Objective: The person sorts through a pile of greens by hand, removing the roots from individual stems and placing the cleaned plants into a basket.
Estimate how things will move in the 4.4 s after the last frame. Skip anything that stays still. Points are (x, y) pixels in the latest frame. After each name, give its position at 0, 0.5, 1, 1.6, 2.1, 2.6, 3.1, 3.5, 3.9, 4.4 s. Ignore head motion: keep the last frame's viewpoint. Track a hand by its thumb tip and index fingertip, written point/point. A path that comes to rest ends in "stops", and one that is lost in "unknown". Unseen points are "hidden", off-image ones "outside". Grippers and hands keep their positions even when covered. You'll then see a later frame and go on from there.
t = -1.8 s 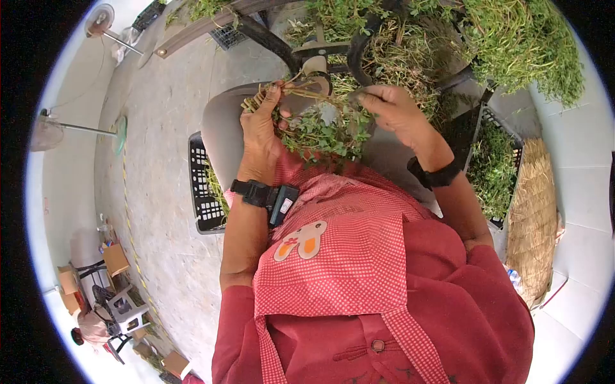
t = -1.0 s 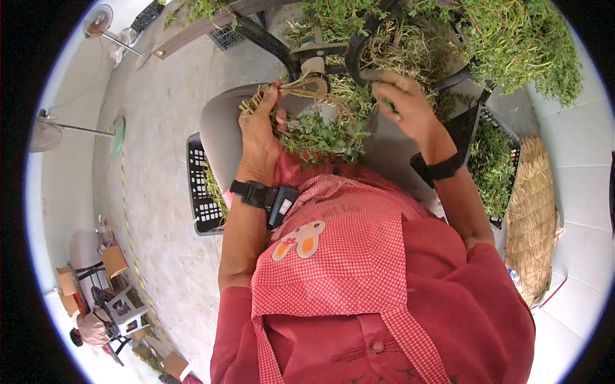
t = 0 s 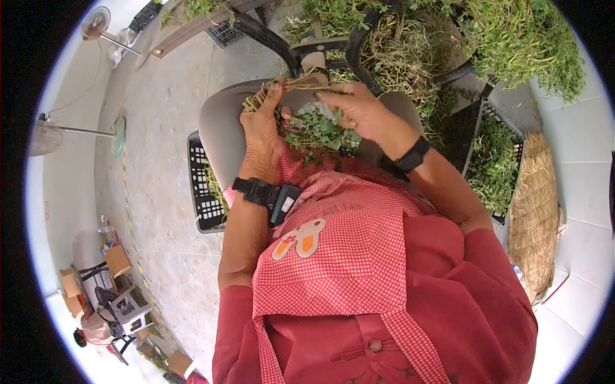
small metal blade: hidden hidden (377, 74) (374, 81) (369, 74) (365, 66) (359, 56) hidden hidden hidden
small handful of green leaves: (338, 114) (365, 109) (391, 105) hidden hidden hidden hidden (412, 102) (504, 133) hidden
left hand: (277, 84)/(280, 86) (275, 84)/(278, 86) (272, 83)/(276, 82) (271, 84)/(274, 85) (273, 84)/(277, 83) (279, 85)/(281, 87) (288, 87)/(291, 89) (278, 86)/(281, 87) (279, 86)/(283, 86) (292, 90)/(294, 91)
right hand: (321, 95)/(321, 99) (343, 105)/(346, 109) (382, 84)/(374, 85) (357, 88)/(363, 81) (346, 109)/(348, 118) (373, 94)/(381, 97) (355, 73)/(350, 75) (405, 85)/(402, 77) (493, 125)/(502, 122) (319, 109)/(323, 94)

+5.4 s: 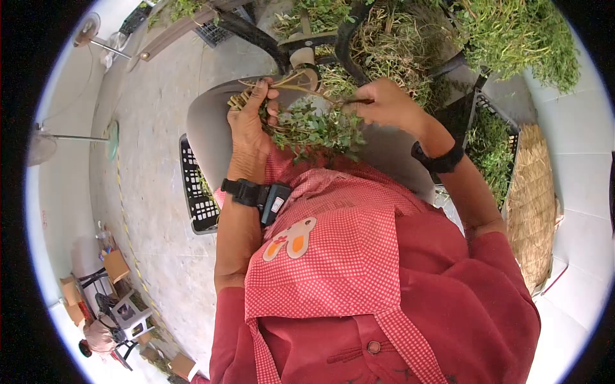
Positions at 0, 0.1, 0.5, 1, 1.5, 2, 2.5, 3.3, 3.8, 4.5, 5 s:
bunch of leafy green stems: (302, 123) (300, 122) (301, 121) (302, 120) (301, 120) (303, 121) (297, 120) (299, 131) (304, 130) (298, 133) (294, 133)
small metal blade: (359, 101) (358, 103) (359, 96) hidden hidden hidden hidden hidden (331, 89) hidden hidden
small handful of green leaves: hidden hidden hidden hidden (374, 109) (374, 130) (406, 98) hidden hidden hidden hidden
long yellowish plant stem: (309, 91) (310, 91) (310, 89) (317, 86) (312, 87) (315, 90) (315, 93) (318, 106) (318, 104) (321, 106) (231, 45)
left hand: (262, 82)/(268, 83) (262, 82)/(268, 83) (261, 83)/(266, 83) (254, 82)/(262, 80) (253, 82)/(260, 81) (255, 82)/(261, 81) (261, 83)/(268, 84) (284, 93)/(289, 93) (288, 93)/(294, 94) (288, 94)/(292, 96) (284, 88)/(288, 90)
right hand: (348, 106)/(354, 108) (348, 111)/(354, 112) (352, 106)/(358, 107) (350, 103)/(344, 105) (360, 103)/(356, 103) (357, 132)/(347, 124) (409, 101)/(416, 81) (309, 97)/(302, 86) (313, 95)/(317, 90) (309, 105)/(313, 105) (218, 44)/(224, 58)

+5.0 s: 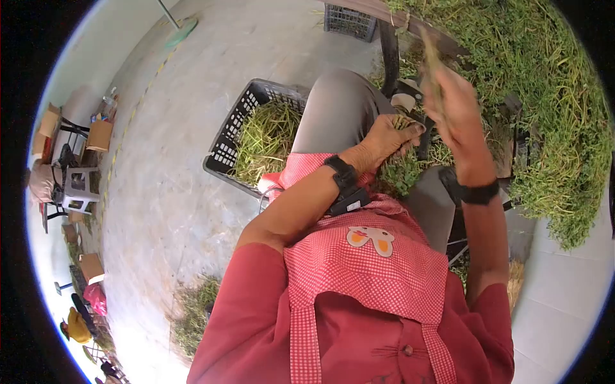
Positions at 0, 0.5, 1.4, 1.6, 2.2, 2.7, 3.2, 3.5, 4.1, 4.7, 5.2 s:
left hand: (420, 128)/(420, 131) (415, 116)/(420, 120) (416, 121)/(421, 124) (416, 114)/(425, 120) (419, 113)/(431, 117) (418, 129)/(424, 129) (415, 124)/(424, 125) (412, 127)/(423, 134) (417, 134)/(424, 139) (410, 121)/(417, 131) (411, 123)/(422, 135)
right hand: (433, 69)/(416, 75) (435, 124)/(421, 122) (405, 150)/(409, 146) (436, 142)/(437, 134) (423, 133)/(412, 130) (433, 130)/(423, 130) (433, 131)/(423, 128) (439, 131)/(430, 126) (435, 132)/(438, 133) (418, 156)/(417, 140) (418, 149)/(418, 139)

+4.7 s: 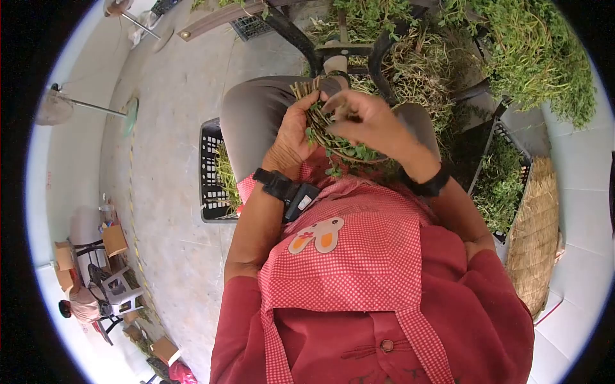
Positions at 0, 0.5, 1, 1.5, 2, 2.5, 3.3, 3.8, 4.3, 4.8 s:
small metal blade: hidden hidden hidden hidden (336, 107) (338, 110) (341, 116) (351, 110) hidden hidden
left hand: (316, 91)/(328, 95) (320, 91)/(340, 95) (323, 88)/(338, 102) (334, 100)/(342, 109) (315, 89)/(331, 94) (318, 92)/(332, 97) (312, 90)/(328, 99) (325, 91)/(333, 98) (331, 96)/(334, 101) (326, 92)/(333, 102)
right hand: (335, 123)/(326, 108) (337, 113)/(334, 103) (332, 94)/(332, 95) (386, 57)/(383, 57) (348, 102)/(342, 100) (329, 105)/(333, 96) (337, 135)/(339, 122) (354, 117)/(350, 120) (352, 116)/(357, 119) (367, 114)/(357, 109)

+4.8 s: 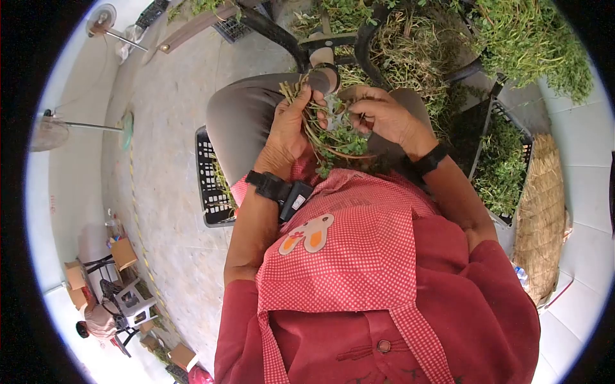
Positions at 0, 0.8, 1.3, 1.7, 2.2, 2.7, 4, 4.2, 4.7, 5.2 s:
bunch of leafy green stems: (323, 136) (323, 134) (325, 137) (326, 137) (326, 130) (329, 124) (339, 134) (340, 130) stops
small handful of green leaves: hidden hidden hidden hidden hidden hidden (393, 90) (372, 108) hidden hidden
left hand: (306, 87)/(315, 96) (303, 86)/(314, 94) (302, 86)/(314, 94) (299, 87)/(309, 100) (295, 85)/(310, 98) (307, 88)/(318, 92) (316, 91)/(324, 95) (316, 92)/(326, 98) (319, 94)/(328, 98) (313, 91)/(323, 97)
right hand: (352, 105)/(341, 101) (348, 106)/(343, 105) (338, 118)/(335, 121) (347, 93)/(348, 93) (340, 115)/(336, 113) (356, 98)/(361, 89) (387, 74)/(378, 77) (359, 87)/(353, 92) (345, 100)/(349, 98) (356, 112)/(349, 109)

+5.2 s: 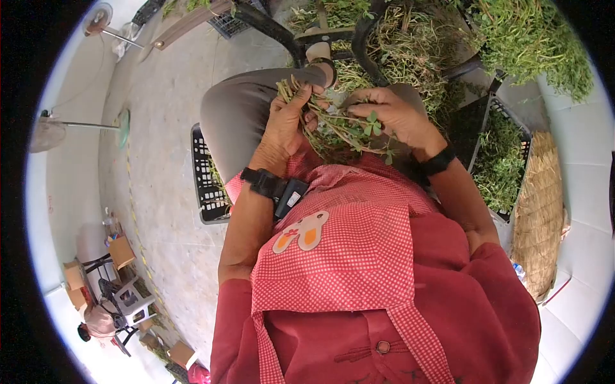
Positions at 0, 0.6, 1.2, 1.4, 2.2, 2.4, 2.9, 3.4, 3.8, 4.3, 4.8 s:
small metal blade: hidden (346, 114) (345, 116) hidden hidden hidden (353, 118) (351, 112) (350, 107) (348, 100) hidden
small handful of green leaves: hidden hidden hidden hidden hidden hidden hidden hidden (384, 108) (379, 116) (375, 124)
right hand: (352, 107)/(344, 104) (342, 121)/(335, 116) (336, 121)/(330, 119) (340, 121)/(335, 109) (369, 138)/(361, 111) (367, 102)/(357, 102) (346, 121)/(332, 123) (347, 112)/(346, 114) (376, 88)/(370, 94) (340, 102)/(337, 109) (355, 98)/(351, 104)

